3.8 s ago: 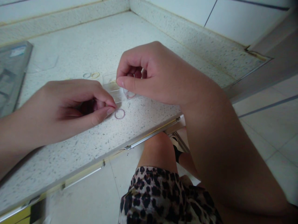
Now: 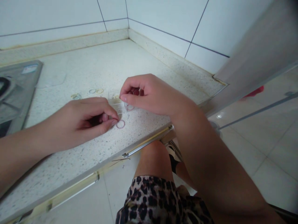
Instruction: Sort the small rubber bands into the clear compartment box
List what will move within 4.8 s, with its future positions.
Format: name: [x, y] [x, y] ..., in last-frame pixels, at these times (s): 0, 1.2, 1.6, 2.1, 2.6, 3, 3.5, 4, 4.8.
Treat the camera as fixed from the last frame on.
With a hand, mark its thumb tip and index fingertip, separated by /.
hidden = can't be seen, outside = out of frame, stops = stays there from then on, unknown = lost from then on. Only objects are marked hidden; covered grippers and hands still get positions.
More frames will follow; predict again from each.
purple rubber band: [121, 124] [121, 124] [121, 124] [122, 120] [116, 113] [110, 106] [114, 115] [115, 112] [117, 108]
left hand: [114, 122]/[117, 120] [107, 106]/[110, 108] [114, 128]/[122, 127] [112, 124]/[121, 123] [110, 122]/[113, 123] [104, 107]/[107, 112] [111, 112]/[110, 112] [114, 109]/[115, 105] [112, 106]/[113, 106]
right hand: [122, 98]/[123, 100] [124, 93]/[123, 93] [125, 94]/[124, 94] [126, 94]/[125, 95] [125, 91]/[125, 93] [127, 89]/[127, 92] [127, 87]/[129, 91] [129, 86]/[130, 90] [120, 106]/[115, 105]

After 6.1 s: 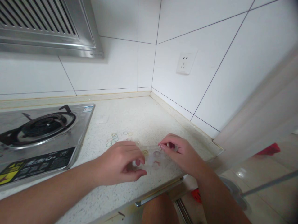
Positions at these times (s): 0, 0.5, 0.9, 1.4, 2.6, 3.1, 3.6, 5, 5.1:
purple rubber band: [161, 147] [158, 150] hidden hidden [152, 143] stops
red rubber band: hidden hidden hidden hidden [139, 130] [137, 134] [143, 122] [145, 123] [145, 124]
left hand: [145, 172]/[142, 166] [135, 144]/[133, 148] [125, 131]/[126, 130] [121, 143]/[121, 142] [137, 134]/[138, 134] [136, 136]/[135, 135] [138, 144]/[138, 147] [139, 147]/[139, 150] [139, 147]/[139, 150]
right hand: [162, 145]/[160, 147] [160, 148]/[158, 150] [158, 150]/[155, 145] [157, 145]/[153, 141] [139, 129]/[135, 128] [138, 132]/[137, 132] [143, 122]/[142, 121] [145, 124]/[144, 123] [145, 124]/[145, 123]

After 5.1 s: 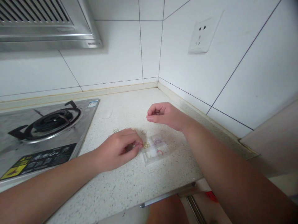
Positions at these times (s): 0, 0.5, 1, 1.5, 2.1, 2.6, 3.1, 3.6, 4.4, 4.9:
red rubber band: [148, 119] [148, 119] [145, 117] [145, 119] [146, 120] [147, 121] [146, 122] [146, 124] stops
right hand: [147, 119]/[148, 118] [147, 120]/[148, 118] [147, 120]/[147, 119] [146, 119]/[146, 119] [147, 119]/[147, 120] [147, 120]/[147, 121] [146, 122]/[147, 122] [147, 123]/[147, 123] stops

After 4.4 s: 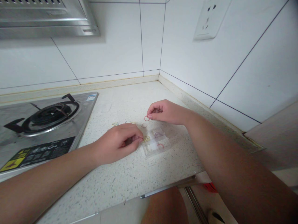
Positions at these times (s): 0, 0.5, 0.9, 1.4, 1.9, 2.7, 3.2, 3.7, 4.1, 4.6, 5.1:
red rubber band: [146, 118] [147, 119] [148, 131] stops
right hand: [148, 118]/[147, 119] [148, 118]/[147, 119] [149, 119]/[148, 119] [149, 120]/[148, 121] [150, 121]/[149, 122] [151, 122]/[151, 123] stops

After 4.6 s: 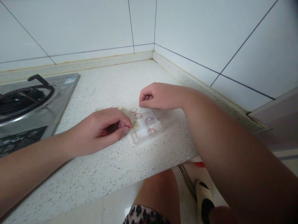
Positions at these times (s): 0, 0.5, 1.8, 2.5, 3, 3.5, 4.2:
right hand: [142, 106]/[143, 107] [141, 107]/[143, 107] [142, 105]/[143, 105] [143, 99]/[145, 102] stops

